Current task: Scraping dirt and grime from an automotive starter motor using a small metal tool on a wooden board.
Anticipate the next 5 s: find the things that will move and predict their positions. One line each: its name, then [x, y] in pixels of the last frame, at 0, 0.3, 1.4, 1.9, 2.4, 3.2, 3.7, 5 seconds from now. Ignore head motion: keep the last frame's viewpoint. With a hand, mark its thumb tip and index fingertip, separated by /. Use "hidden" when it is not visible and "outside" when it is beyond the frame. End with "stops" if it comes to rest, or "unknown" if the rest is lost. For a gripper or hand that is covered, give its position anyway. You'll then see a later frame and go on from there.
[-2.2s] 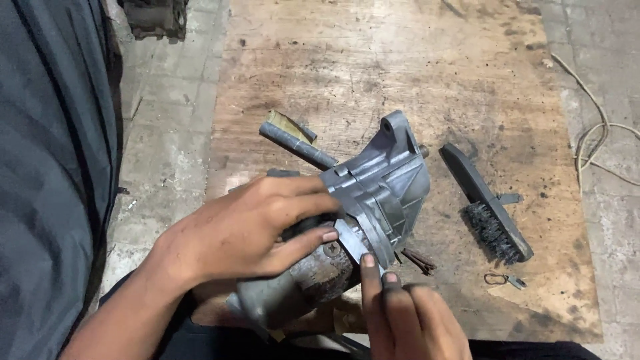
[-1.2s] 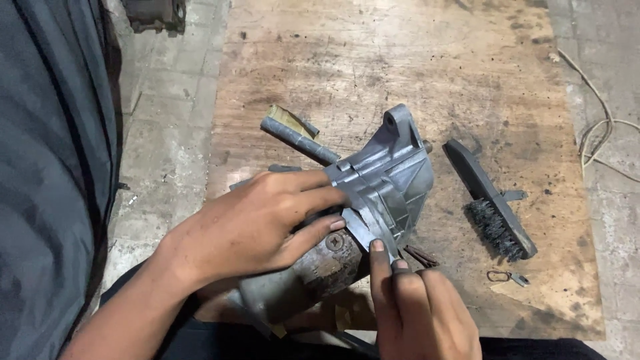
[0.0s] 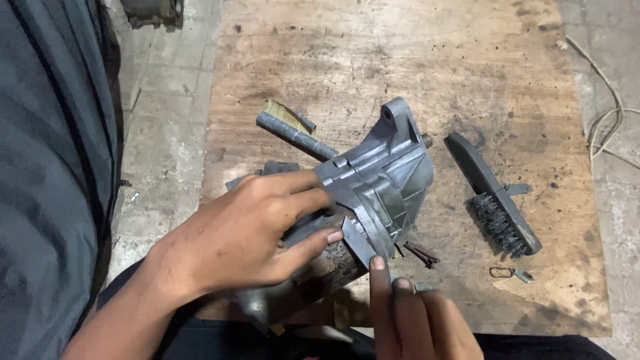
gray starter motor: [345, 213] [345, 213] [329, 206] [333, 201] [337, 201] [341, 201] [342, 204] [347, 211]
flat metal scraper blade: [367, 253] [369, 262] [368, 255] [379, 248] [383, 251] [382, 259] [377, 249] [378, 253]
left hand: [329, 232]/[327, 215] [331, 238]/[328, 214] [305, 238]/[315, 230] [310, 231]/[315, 226] [312, 232]/[312, 230] [326, 235]/[325, 242] [325, 238]/[335, 226] [327, 222]/[346, 220]
right hand: [392, 288]/[375, 272] [406, 298]/[378, 275] [389, 277]/[374, 267] [400, 253]/[418, 266] [412, 255]/[421, 278] [399, 271]/[425, 275] [402, 256]/[409, 284] [394, 271]/[411, 311]

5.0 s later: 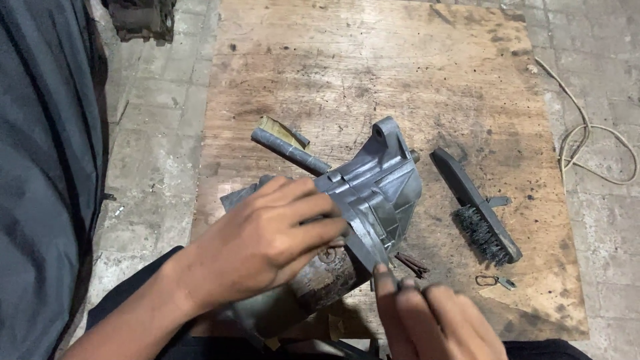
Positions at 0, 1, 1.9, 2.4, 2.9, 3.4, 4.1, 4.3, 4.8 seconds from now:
flat metal scraper blade: [372, 262] [370, 260] [367, 263] [363, 260] [362, 258] [359, 255] [367, 249] [369, 246] [373, 238]
left hand: [324, 233]/[342, 231] [321, 243]/[340, 230] [313, 244]/[339, 233] [301, 240]/[333, 232] [306, 239]/[329, 229] [305, 232]/[328, 228] [319, 237]/[332, 225] [332, 245]/[340, 231] [354, 228]/[357, 216]
right hand: [388, 279]/[404, 317] [384, 286]/[389, 306] [391, 296]/[373, 278] [399, 291]/[368, 276] [384, 278]/[396, 303] [380, 271]/[404, 300] [394, 273]/[379, 247] [397, 281]/[384, 242] [378, 252]/[377, 236]

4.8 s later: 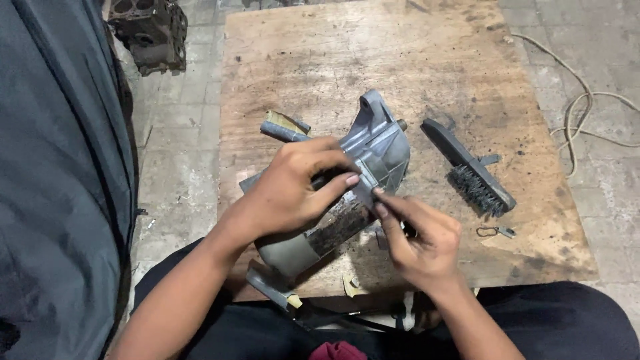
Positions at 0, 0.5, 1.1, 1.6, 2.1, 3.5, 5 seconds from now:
flat metal scraper blade: [372, 198] [366, 207] [364, 211] [364, 213] [365, 213] [365, 216] [357, 223]
left hand: [350, 180]/[352, 172] [347, 190]/[347, 186] [340, 194]/[342, 191] [342, 198]/[342, 195] [337, 198]/[343, 193] [336, 201]/[343, 197] [327, 206]/[335, 202]
right hand: [378, 211]/[375, 195] [377, 220]/[376, 208] [376, 228]/[373, 214] [377, 232]/[372, 218] [377, 228]/[374, 207] [378, 232]/[378, 218] [366, 245]/[364, 228]

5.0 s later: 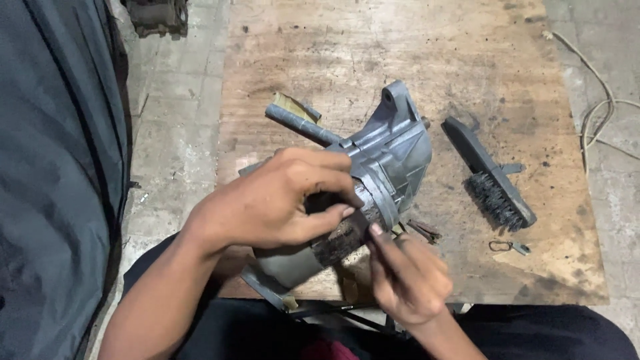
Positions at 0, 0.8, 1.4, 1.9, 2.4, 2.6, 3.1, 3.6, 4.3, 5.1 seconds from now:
gray starter motor: [353, 189] [351, 189] [349, 188] [350, 189] [350, 190] [347, 192] [345, 191] [345, 194] [341, 195] [341, 190]
flat metal scraper blade: [367, 228] [374, 220] [367, 224] [359, 230] [369, 220] [365, 222] [376, 223] [383, 215] [377, 214] [385, 209]
left hand: [339, 212]/[347, 207] [341, 207]/[348, 198] [336, 206]/[344, 206] [328, 215]/[338, 206] [334, 205]/[345, 199] [330, 208]/[340, 201] [345, 213]/[362, 201] [319, 225]/[344, 185] [292, 211]/[330, 185] [287, 212]/[325, 184]
right hand: [375, 252]/[375, 234] [387, 236]/[389, 220] [384, 241]/[382, 226] [373, 246]/[372, 230] [385, 236]/[385, 222] [377, 241]/[379, 223] [379, 235]/[394, 199] [388, 227]/[389, 200] [383, 231]/[383, 205] [392, 226]/[397, 197]

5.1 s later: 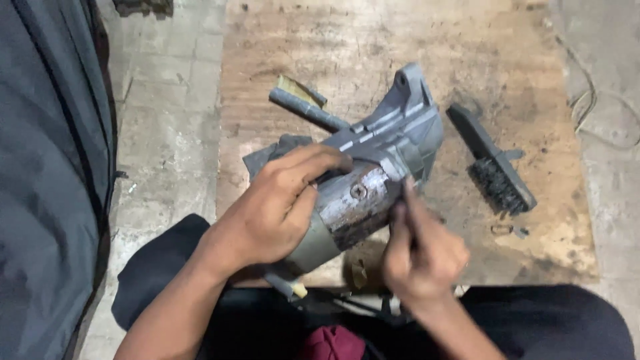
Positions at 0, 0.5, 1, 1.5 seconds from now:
flat metal scraper blade: [398, 194] [389, 202] [367, 210] [356, 218]
right hand: [403, 211]/[411, 182] [393, 224]/[399, 191] [376, 229]/[377, 201] [366, 235]/[363, 213]

